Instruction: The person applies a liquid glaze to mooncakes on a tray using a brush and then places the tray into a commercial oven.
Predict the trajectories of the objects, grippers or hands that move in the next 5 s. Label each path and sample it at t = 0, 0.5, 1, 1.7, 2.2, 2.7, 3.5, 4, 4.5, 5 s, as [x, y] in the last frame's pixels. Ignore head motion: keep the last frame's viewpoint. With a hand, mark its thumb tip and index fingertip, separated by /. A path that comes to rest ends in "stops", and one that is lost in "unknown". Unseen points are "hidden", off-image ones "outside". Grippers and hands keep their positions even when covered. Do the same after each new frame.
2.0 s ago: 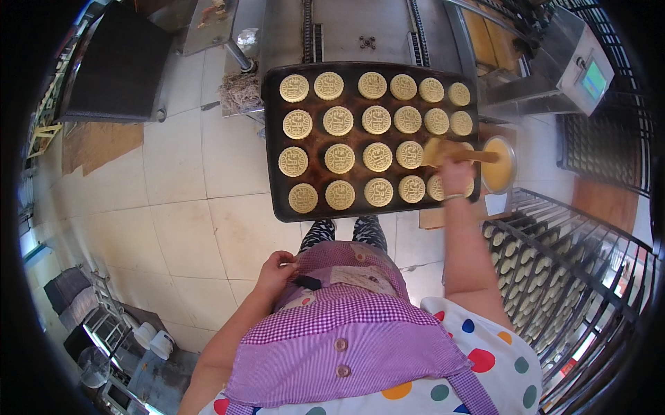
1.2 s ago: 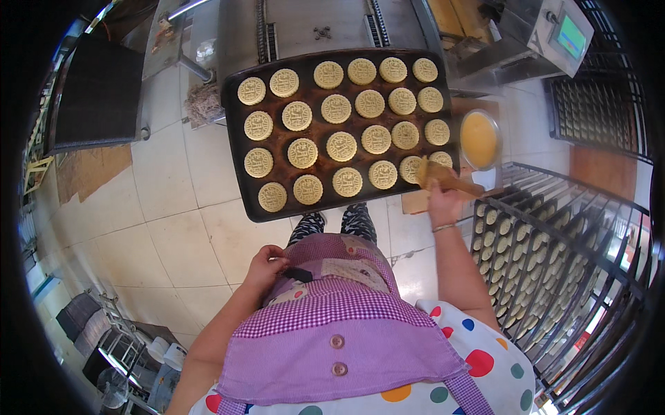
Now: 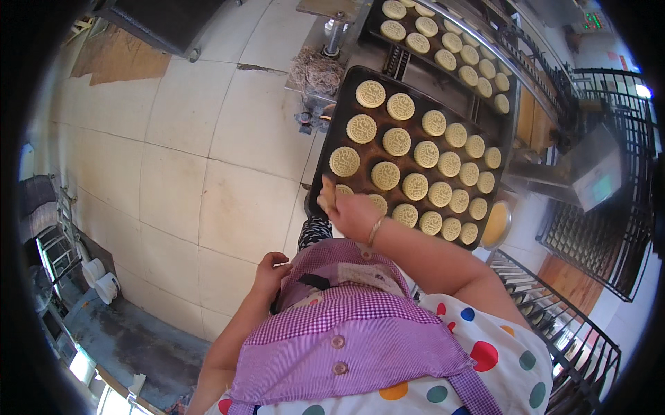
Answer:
wooden pastry brush: [328, 194] [337, 180] [392, 165] [455, 239] [485, 185] [479, 248] hidden hidden hidden [452, 134]
black tray of mooncakes: [418, 164] [418, 164] [419, 166] [415, 170] [412, 169] [409, 169] [418, 188] [426, 191] [407, 255] [407, 259]
left hand: [290, 265]/[285, 257] [296, 261]/[291, 253] [350, 231]/[344, 223] [335, 222]/[330, 217] [329, 219]/[325, 215] [330, 218]/[325, 214] [353, 236]/[345, 229] [336, 177]/[338, 178] [317, 232]/[324, 218] [384, 218]/[391, 207]
right hand: [335, 196]/[328, 164] [342, 180]/[340, 172] [404, 167]/[400, 160] [461, 236]/[461, 226] [497, 190]/[496, 183] [477, 250]/[478, 245] [476, 255]/[464, 248] [489, 246]/[473, 236] [439, 313]/[427, 305] [387, 323]/[372, 314]

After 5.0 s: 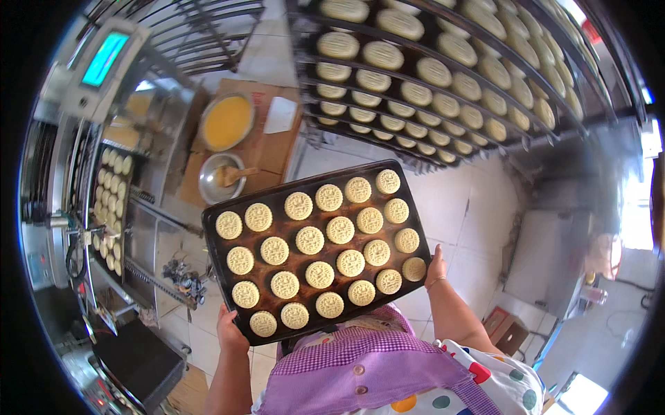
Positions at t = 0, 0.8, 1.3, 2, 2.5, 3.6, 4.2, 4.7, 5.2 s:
black tray of mooncakes: [317, 254] [336, 179] [335, 149] hidden hidden hidden hidden hidden hidden
left hand: [237, 314]/[235, 296] [269, 177]/[266, 171] [279, 154]/[278, 152] [261, 332]/[259, 328] [292, 365]/[290, 360] [284, 375]/[282, 372] [260, 391]/[260, 389] [236, 390]/[237, 389] [189, 384]/[189, 382]
right hand: [439, 245]/[427, 254] [431, 207]/[417, 212] [395, 181]/[391, 175] [378, 234]/[374, 231] [346, 257]/[341, 251] [231, 260]/[233, 255] [168, 329]/[169, 325] [108, 314]/[102, 310] [108, 302]/[106, 298]

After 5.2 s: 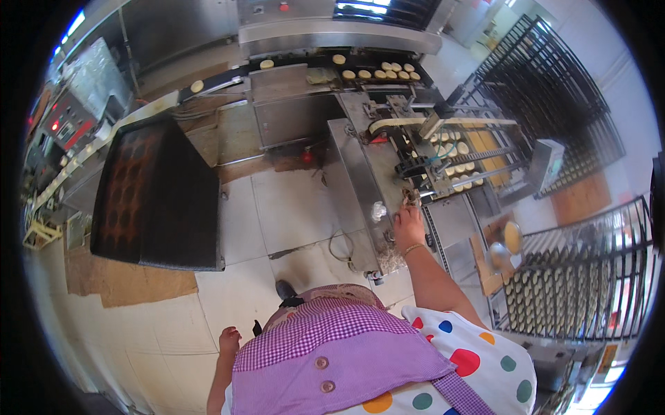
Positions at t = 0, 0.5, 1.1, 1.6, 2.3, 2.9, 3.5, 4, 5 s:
empty stained baking tray: [127, 189] [127, 189] [127, 189] [127, 189] [127, 189] [126, 191] [80, 170] [126, 123] [411, 1]
left hand: [236, 333]/[234, 329] [225, 312]/[224, 307] [233, 292]/[230, 287] [249, 296]/[248, 292] [145, 274]/[138, 283] [149, 272]/[152, 280] [82, 223]/[67, 220] [80, 184]/[77, 171] [374, 3]/outside
right hand: [397, 218]/[399, 213] [397, 220]/[405, 213] [404, 229]/[404, 224] [364, 223]/[364, 220] [296, 189]/[296, 187] [279, 166]/[283, 165] [167, 142]/[165, 155] [216, 113]/[212, 111] [443, 29]/[461, 32]

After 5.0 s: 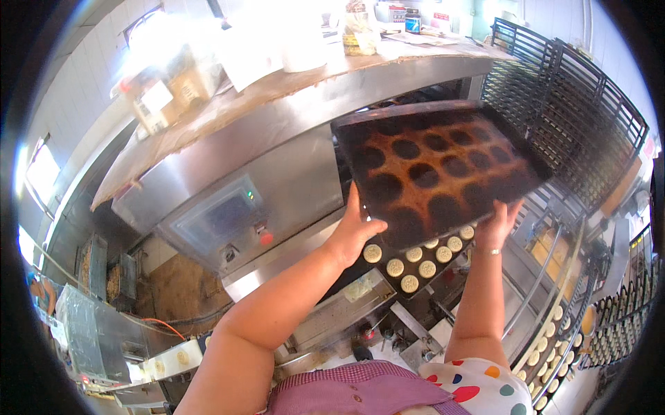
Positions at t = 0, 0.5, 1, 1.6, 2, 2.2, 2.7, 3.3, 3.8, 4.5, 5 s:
empty stained baking tray: [436, 171] [394, 116] [399, 111] stops
left hand: [383, 226]/[365, 181] [295, 311]/[292, 297] [297, 339]/[302, 334] [281, 414]/[287, 411] outside outside outside outside outside outside outside
right hand: [497, 202]/[517, 185] [374, 113]/[400, 111] [372, 222]/[370, 222] [408, 361]/[415, 350] [386, 394]/[386, 382] [384, 411]/[382, 399] outside/[425, 412] outside/[424, 411] outside outside outside

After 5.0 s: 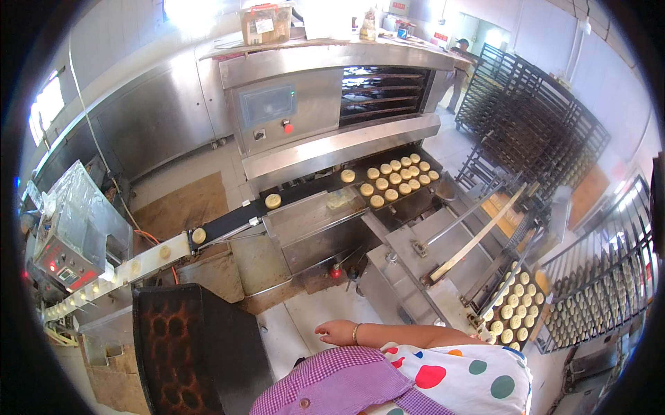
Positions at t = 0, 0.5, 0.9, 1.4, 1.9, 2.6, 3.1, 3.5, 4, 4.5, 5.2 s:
empty stained baking tray: [171, 358] [151, 363] [158, 363] [273, 224] [407, 130] [384, 89] hidden hidden hidden [418, 84] [418, 84]
left hand: outside outside outside [210, 311]/[191, 263] [361, 143]/[356, 119] [321, 155]/[315, 149] [303, 191]/[304, 201] [299, 283]/[299, 282] [325, 388]/[323, 383] [464, 409]/[461, 407] [500, 384]/[499, 379]
right hand: [323, 340]/[317, 333] [274, 354]/[271, 350] [210, 329]/[206, 335] [354, 234]/[365, 220] [441, 150]/[460, 146] [374, 81]/[387, 83] [357, 131]/[355, 135] [339, 247]/[336, 251] [387, 357]/[382, 349] [519, 406]/[517, 401] [603, 355]/[604, 350]

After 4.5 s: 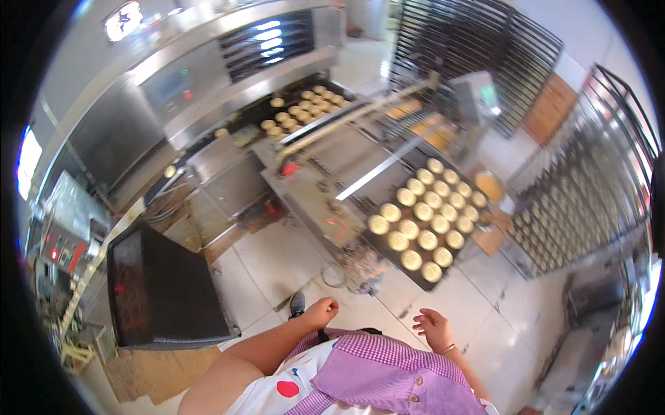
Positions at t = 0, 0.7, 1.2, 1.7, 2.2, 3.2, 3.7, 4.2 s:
round patterned mooncake: [391, 213] [391, 213] [417, 231] [416, 232] [417, 231] [440, 217] [451, 209] [451, 209]
left hand: [336, 310]/[334, 308] [401, 289]/[399, 282] [401, 250]/[389, 231] [401, 255]/[392, 239] [399, 243]/[381, 235] [389, 237]/[375, 224] [426, 242]/[414, 229] [443, 268]/[443, 266]
right hand: [420, 318]/[419, 312] [554, 244]/[553, 235] unknown

